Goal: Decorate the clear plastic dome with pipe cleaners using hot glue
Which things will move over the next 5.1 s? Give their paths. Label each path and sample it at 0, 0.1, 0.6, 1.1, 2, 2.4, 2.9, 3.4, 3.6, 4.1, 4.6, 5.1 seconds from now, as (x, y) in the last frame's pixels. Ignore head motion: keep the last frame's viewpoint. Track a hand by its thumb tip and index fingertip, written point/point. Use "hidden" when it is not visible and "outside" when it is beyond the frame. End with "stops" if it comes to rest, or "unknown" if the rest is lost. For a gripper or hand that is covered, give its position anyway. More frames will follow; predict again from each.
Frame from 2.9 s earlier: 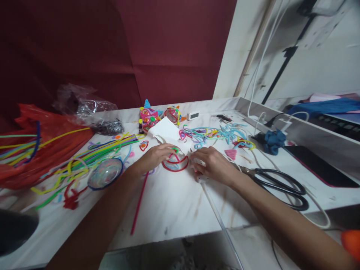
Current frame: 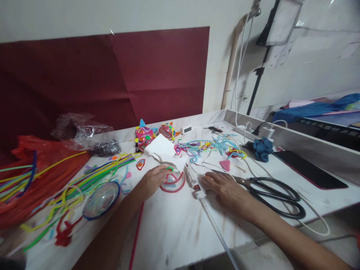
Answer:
white hot glue gun: (197, 185) (197, 185) (197, 185) (197, 185) (197, 185) (198, 185) (199, 184) (202, 180) (213, 178) (212, 187) (210, 180) (204, 175)
right hand: (219, 191)/(200, 180) (226, 189)/(206, 177) (261, 186)/(241, 178) (272, 187)/(248, 179) (228, 190)/(212, 181) (219, 194)/(201, 184) (223, 189)/(207, 180) (217, 187)/(204, 183) (219, 188)/(210, 183) (224, 209)/(216, 204) (216, 200)/(205, 195) (209, 193)/(202, 190)

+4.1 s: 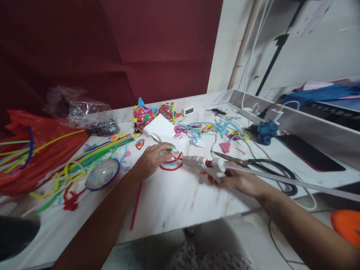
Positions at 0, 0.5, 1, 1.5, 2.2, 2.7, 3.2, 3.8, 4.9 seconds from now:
white hot glue gun: (209, 166) (207, 159) (202, 155) (202, 155) (204, 157) (206, 159) (207, 160) (208, 161) (216, 164)
right hand: (218, 185)/(211, 181) (212, 178)/(201, 173) (205, 171)/(199, 169) (204, 169)/(198, 169) (205, 172)/(201, 174) (207, 175)/(202, 177) (209, 175)/(204, 178) (209, 176)/(205, 179) (216, 178)/(205, 176)

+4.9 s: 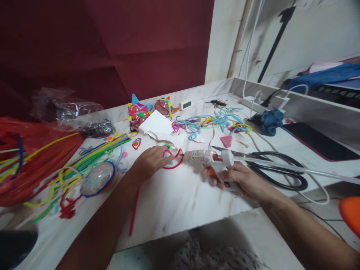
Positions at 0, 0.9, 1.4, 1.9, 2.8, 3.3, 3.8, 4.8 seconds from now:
white hot glue gun: (217, 161) (223, 165) (224, 166) (224, 166) (214, 159) (209, 157) stops
right hand: (217, 177)/(206, 175) (224, 183)/(217, 183) (224, 185)/(218, 185) (224, 185)/(217, 185) (213, 175)/(206, 176) (210, 175)/(207, 180) stops

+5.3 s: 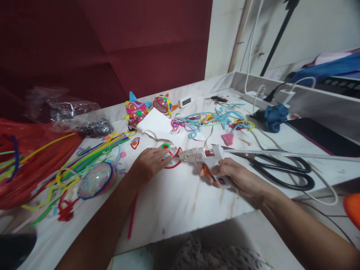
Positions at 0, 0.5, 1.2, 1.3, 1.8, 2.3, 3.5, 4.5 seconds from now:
white hot glue gun: (210, 157) (210, 158) (210, 157) (210, 157) (215, 157) (217, 156) (218, 157) (220, 157)
right hand: (210, 176)/(209, 182) (209, 176)/(208, 181) (209, 174)/(205, 179) (209, 175)/(205, 180) (214, 174)/(207, 178) (216, 174)/(212, 181) (215, 174)/(215, 184) (217, 175)/(217, 186)

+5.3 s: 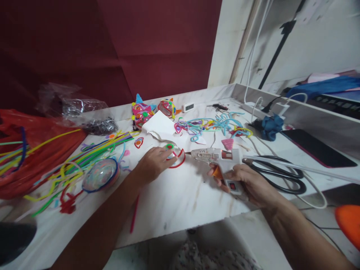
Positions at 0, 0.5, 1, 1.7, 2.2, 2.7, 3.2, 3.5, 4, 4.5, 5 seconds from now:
white hot glue gun: (226, 160) (226, 162) (230, 163) (229, 164) (228, 164) (229, 163) (229, 163) (224, 164) (216, 165) (202, 164) (198, 163)
left hand: (168, 160)/(176, 159) (170, 160)/(175, 159) (169, 161)/(176, 158) (167, 160)/(175, 157) (168, 160)/(175, 158) (168, 159)/(174, 158) (168, 159)/(174, 159) (168, 159)/(175, 158) (164, 156)/(174, 151) stops
right hand: (222, 178)/(222, 186) (223, 181)/(223, 190) (225, 181)/(228, 190) (224, 181)/(224, 191) (224, 182)/(223, 189) (225, 180)/(226, 190) (225, 180)/(224, 191) (219, 182)/(220, 191) (212, 184)/(210, 192) (199, 181)/(199, 189) (195, 179)/(193, 183)

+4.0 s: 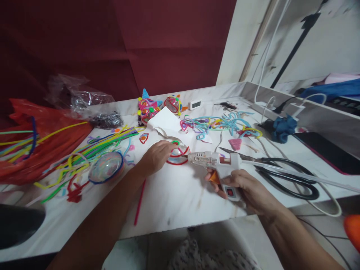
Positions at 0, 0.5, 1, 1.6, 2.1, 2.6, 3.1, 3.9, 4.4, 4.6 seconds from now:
white hot glue gun: (224, 164) (209, 162) (205, 161) (204, 160) (204, 160) (204, 160) (204, 160) (203, 161) (205, 160) (206, 161)
right hand: (219, 182)/(217, 190) (206, 179)/(205, 187) (202, 177)/(199, 181) (200, 176)/(195, 178) (201, 176)/(198, 179) (201, 175)/(198, 182) (200, 175)/(203, 186) (201, 178)/(202, 185) (201, 177)/(200, 182) (203, 178)/(199, 181)

